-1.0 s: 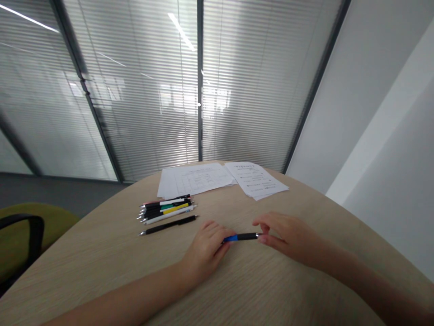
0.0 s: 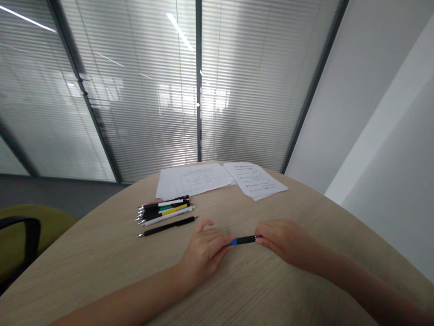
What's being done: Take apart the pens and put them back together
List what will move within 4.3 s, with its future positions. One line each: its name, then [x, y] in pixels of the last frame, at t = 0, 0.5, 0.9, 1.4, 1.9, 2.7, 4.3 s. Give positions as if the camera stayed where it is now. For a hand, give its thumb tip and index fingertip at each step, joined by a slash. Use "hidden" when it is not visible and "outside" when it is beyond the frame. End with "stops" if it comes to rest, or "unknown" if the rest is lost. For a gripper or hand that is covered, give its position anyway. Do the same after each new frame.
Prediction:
blue pen with black grip: [235, 242] [236, 241] [240, 241] [241, 229] [221, 244] [217, 241] [246, 224]
left hand: [228, 245]/[236, 243] [229, 245]/[236, 243] [231, 252]/[238, 243] [225, 226]/[228, 222] [199, 202]/[204, 221] [199, 206]/[196, 218] [226, 224]/[224, 219]
right hand: [258, 239]/[262, 246] [255, 244]/[250, 234] [259, 236]/[258, 235] [257, 243]/[258, 239] [251, 228]/[253, 241] [256, 221]/[257, 231] [253, 231]/[248, 230]

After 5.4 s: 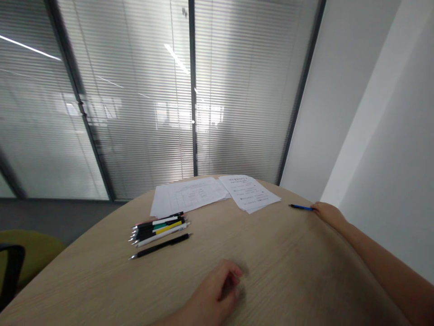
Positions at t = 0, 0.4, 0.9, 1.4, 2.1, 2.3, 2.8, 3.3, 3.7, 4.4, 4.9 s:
black pen barrel with clip: [161, 245] [161, 245] [161, 245] [175, 243] [235, 276] [244, 284] [250, 248] [285, 243] [287, 242] [285, 243] [283, 244]
left hand: [235, 298]/[241, 285] [235, 299]/[242, 288] [206, 248]/[215, 251] [169, 247]/[171, 248] [237, 255]/[236, 263] [246, 274]/[244, 281] [248, 280]/[247, 294] [253, 296]/[249, 307] [255, 300]/[249, 309] stops
right hand: [314, 209]/[310, 211] [308, 208]/[302, 203] [251, 245]/[242, 234] [250, 256]/[242, 240] [252, 237]/[244, 220] [244, 261]/[235, 240] [262, 222]/[259, 225] [280, 209]/[289, 218] [282, 203]/[279, 210] [278, 210]/[279, 213] [280, 203]/[276, 216]

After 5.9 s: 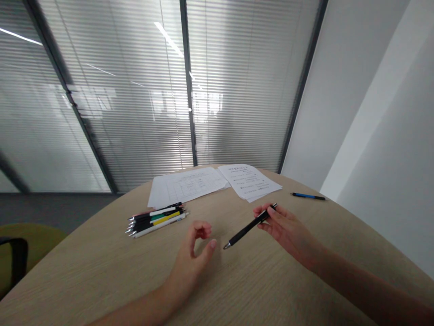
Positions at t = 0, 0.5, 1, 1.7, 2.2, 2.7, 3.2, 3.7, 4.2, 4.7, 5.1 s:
black pen barrel with clip: [250, 226] [237, 228] [238, 263] [243, 262] [234, 244] [234, 234] [235, 236] [232, 235] [235, 230] [234, 229] [233, 233]
left hand: [212, 240]/[210, 233] [215, 237]/[216, 235] [234, 256]/[239, 255] [242, 276]/[239, 274] [220, 250]/[226, 248] [219, 241]/[218, 239] [219, 239]/[214, 246] [214, 227]/[213, 257] [216, 232]/[213, 237] [217, 238]/[214, 228] [213, 228]/[208, 252]
right hand: [269, 208]/[265, 212] [259, 223]/[255, 223] [242, 301]/[239, 291] [236, 294]/[236, 288] [259, 224]/[258, 250] [257, 223]/[263, 242] [256, 225]/[263, 244] [254, 229]/[259, 243] [258, 223]/[262, 240] stops

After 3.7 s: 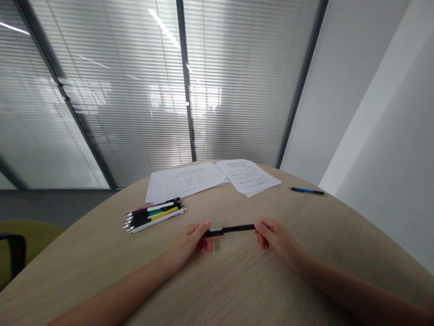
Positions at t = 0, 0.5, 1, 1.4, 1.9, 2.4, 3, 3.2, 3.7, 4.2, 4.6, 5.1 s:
black pen barrel with clip: [231, 229] [233, 225] [232, 223] [232, 228] [233, 227] [231, 226] [231, 228] [231, 225] [232, 226] [225, 220] [220, 215] [220, 213]
thin ink refill: hidden hidden hidden hidden hidden hidden hidden hidden hidden [254, 219] [250, 212] [248, 209]
left hand: [212, 222]/[212, 251] [214, 227]/[211, 232] [215, 233]/[212, 222] [211, 223]/[206, 247] [216, 230]/[213, 231] [212, 221]/[213, 241] [213, 223]/[212, 237] [219, 234]/[215, 220] [214, 223]/[210, 241] [207, 215]/[207, 232] [201, 210]/[203, 227] [199, 209]/[202, 225]
right hand: [252, 223]/[257, 237] [257, 217]/[260, 234] [258, 216]/[262, 233] [255, 218]/[259, 234] [255, 218]/[259, 234] [255, 219]/[258, 235] [256, 218]/[258, 233] [256, 217]/[258, 233] [257, 218]/[258, 233] [259, 217]/[260, 232] [263, 214]/[262, 224] [264, 228]/[258, 232]

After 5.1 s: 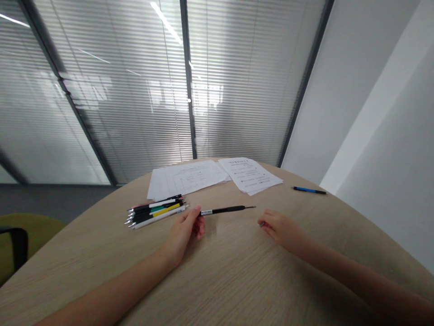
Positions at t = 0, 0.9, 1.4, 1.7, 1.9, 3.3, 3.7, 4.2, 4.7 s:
black pen barrel with clip: [222, 210] [225, 217] [225, 215] [225, 216] [225, 217] [224, 218] [236, 227] [229, 236] [231, 239]
thin ink refill: [250, 207] [255, 218] [255, 215] [256, 216] [256, 215] [253, 221] [256, 219] [260, 216] [264, 197]
left hand: [201, 206]/[203, 222] [206, 209]/[207, 226] [205, 208]/[206, 224] [205, 209]/[206, 225] [206, 210]/[207, 225] [205, 209]/[205, 224] [221, 233]/[217, 237] [220, 244]/[224, 244] [220, 244]/[224, 243]
right hand: [265, 226]/[259, 231] [263, 220]/[260, 222] [265, 218]/[262, 219] [265, 217]/[263, 219] [265, 216]/[263, 219] [261, 227]/[254, 221] [262, 220]/[259, 222] [268, 214]/[265, 217] [281, 191]/[281, 196]

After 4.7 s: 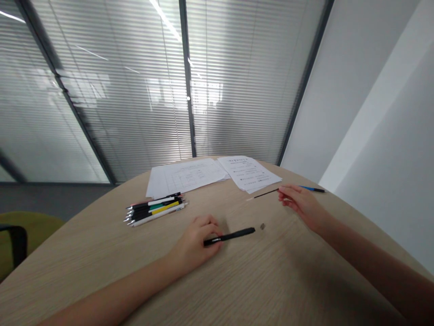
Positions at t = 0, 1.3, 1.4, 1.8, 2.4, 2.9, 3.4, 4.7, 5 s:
black pen barrel with clip: [229, 236] [231, 245] [231, 245] [231, 245] [231, 245] [231, 245] [233, 245] [224, 223] [233, 238]
thin ink refill: [263, 195] [239, 227] [239, 226] [225, 210] [228, 225] [232, 226] stops
black rubber grip sleeve: hidden hidden hidden hidden hidden hidden [249, 245] [261, 209] [261, 214]
left hand: [219, 242]/[222, 241] [220, 236]/[221, 242] [220, 235]/[220, 242] [213, 223]/[212, 229] [213, 228]/[213, 232] [213, 223]/[215, 226] [226, 257]/[229, 244] [217, 231]/[220, 228] [220, 238]/[225, 236]
right hand: [279, 188]/[279, 194] [256, 223]/[255, 226] [260, 217]/[261, 223] [262, 215]/[259, 217] [262, 220]/[259, 220] [263, 215]/[259, 216] [253, 245]/[253, 242] [265, 210]/[262, 209] [264, 216]/[259, 214]

